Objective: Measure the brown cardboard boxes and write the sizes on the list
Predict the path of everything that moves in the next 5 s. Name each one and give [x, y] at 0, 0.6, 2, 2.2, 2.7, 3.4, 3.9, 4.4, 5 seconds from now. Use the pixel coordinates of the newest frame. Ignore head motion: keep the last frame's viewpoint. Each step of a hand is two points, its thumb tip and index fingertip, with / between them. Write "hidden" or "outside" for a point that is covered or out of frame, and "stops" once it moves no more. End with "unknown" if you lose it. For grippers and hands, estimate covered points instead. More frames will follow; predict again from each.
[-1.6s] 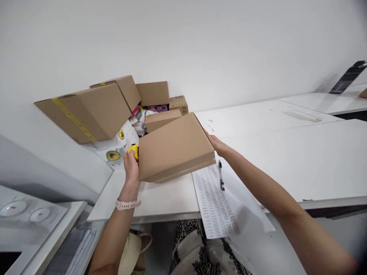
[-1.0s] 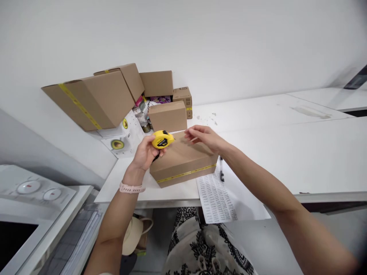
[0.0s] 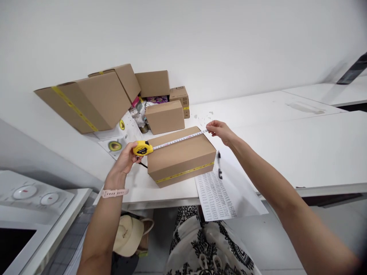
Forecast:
yellow tape measure: [143, 149] [143, 151] [134, 158] [133, 158] [133, 158] [133, 158] [133, 158] [139, 166] [202, 188]
left hand: [139, 144]/[143, 145] [137, 148]/[142, 150] [130, 153]/[136, 155] [130, 153]/[136, 155] [130, 153]/[136, 156] [130, 154]/[136, 156] [130, 154]/[136, 156] [142, 169]/[143, 162] [207, 190]/[201, 175]
right hand: [205, 130]/[208, 129] [199, 136]/[200, 136] [198, 137]/[200, 137] [198, 137]/[200, 137] [197, 137]/[201, 136] [198, 137]/[206, 141] [199, 137]/[207, 144] [198, 134]/[205, 141] [170, 132]/[175, 130]

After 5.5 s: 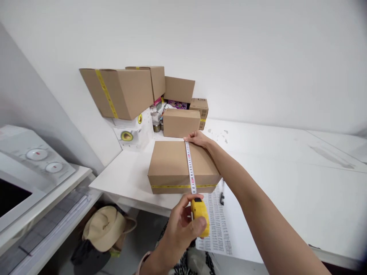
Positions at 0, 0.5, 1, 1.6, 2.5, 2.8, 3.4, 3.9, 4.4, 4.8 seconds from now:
yellow tape measure: [200, 216] [208, 221] [207, 223] [192, 209] [142, 176] [160, 221] [189, 220] [201, 251] stops
left hand: [206, 219]/[204, 201] [216, 228]/[209, 204] [217, 228]/[210, 205] [195, 217]/[190, 186] [140, 180]/[145, 158] [162, 225]/[164, 185] [190, 222]/[194, 197] [204, 268]/[202, 216] [204, 267]/[201, 214] [207, 269]/[202, 215]
right hand: [182, 140]/[189, 142] [184, 141]/[189, 140] [182, 141]/[189, 143] [194, 124]/[196, 127] [219, 166]/[219, 156] [212, 160]/[212, 153] [175, 139]/[174, 137] [175, 147]/[177, 147] stops

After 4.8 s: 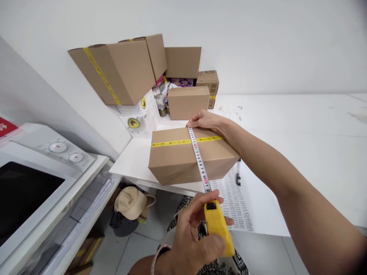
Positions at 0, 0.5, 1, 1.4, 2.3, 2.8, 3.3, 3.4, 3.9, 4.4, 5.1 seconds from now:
brown cardboard box with yellow tape: [192, 155] [192, 155] [192, 155] [192, 155] [193, 140] [189, 116] [189, 113] stops
yellow tape measure: [218, 227] [218, 227] [211, 212] [224, 233] [192, 171] [190, 142] [193, 143] [189, 141] stops
black and clear pen: [239, 173] [239, 173] [239, 173] [239, 173] [239, 173] [246, 158] [261, 154] [266, 152] [269, 138] [269, 141] [263, 145]
left hand: [226, 247]/[217, 195] [224, 249]/[217, 196] [216, 225]/[213, 187] outside/[216, 194] [195, 179]/[196, 160] [191, 146]/[192, 136] [200, 145]/[202, 136] [213, 153]/[216, 144] [233, 176]/[233, 154] [231, 172]/[235, 164] [231, 167]/[236, 166]
right hand: [183, 128]/[188, 128] [185, 127]/[188, 128] [185, 126]/[189, 127] [251, 119]/[247, 118] [242, 175]/[240, 170] [239, 167]/[239, 165] [256, 164]/[251, 158] [262, 161]/[255, 155] [264, 148]/[257, 151] [246, 151]/[249, 156] [241, 157]/[249, 163]

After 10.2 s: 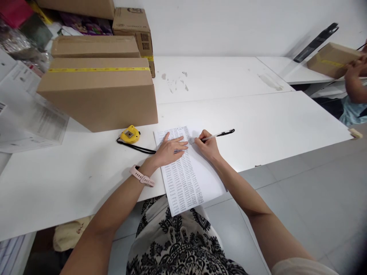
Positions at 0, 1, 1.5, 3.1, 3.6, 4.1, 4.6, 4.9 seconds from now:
brown cardboard box with yellow tape: [102, 92] [102, 92] [102, 92] [96, 100] [136, 159] [147, 169] stops
yellow tape measure: [130, 134] [130, 134] [130, 134] outside [22, 262] hidden outside outside
black and clear pen: [214, 136] [214, 136] [199, 149] [202, 200] hidden hidden hidden hidden
left hand: [182, 152]/[190, 151] [182, 152]/[190, 151] [179, 143]/[185, 144] outside outside/[34, 235] unknown
right hand: [196, 140]/[201, 142] [196, 140]/[201, 142] [197, 138]/[188, 137] [185, 130]/[162, 90] [190, 183]/[196, 157] [223, 221]/[215, 216] outside/[171, 257] outside/[178, 253]

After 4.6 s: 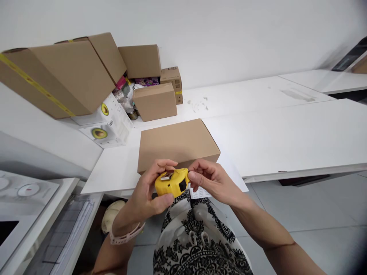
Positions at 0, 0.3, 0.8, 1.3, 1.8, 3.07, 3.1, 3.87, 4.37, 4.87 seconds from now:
yellow tape measure: [172, 183] [172, 183] [116, 158] [117, 148] [122, 146] [127, 149] [127, 149] [115, 161] [199, 207] [199, 210]
left hand: [174, 195]/[175, 165] [173, 194]/[177, 167] [112, 158]/[120, 152] [111, 145]/[117, 144] [118, 143]/[123, 145] [124, 144]/[130, 148] [124, 144]/[130, 148] [117, 166]/[121, 155] [205, 220]/[204, 180] [207, 213]/[200, 178]
right hand: [188, 175]/[189, 178] [188, 175]/[192, 179] [228, 126]/[231, 135] [210, 130]/[216, 138] [207, 131]/[215, 139] [206, 132]/[213, 140] [206, 132]/[213, 140] [220, 115]/[225, 122] [176, 118]/[179, 115] [183, 122]/[184, 124]

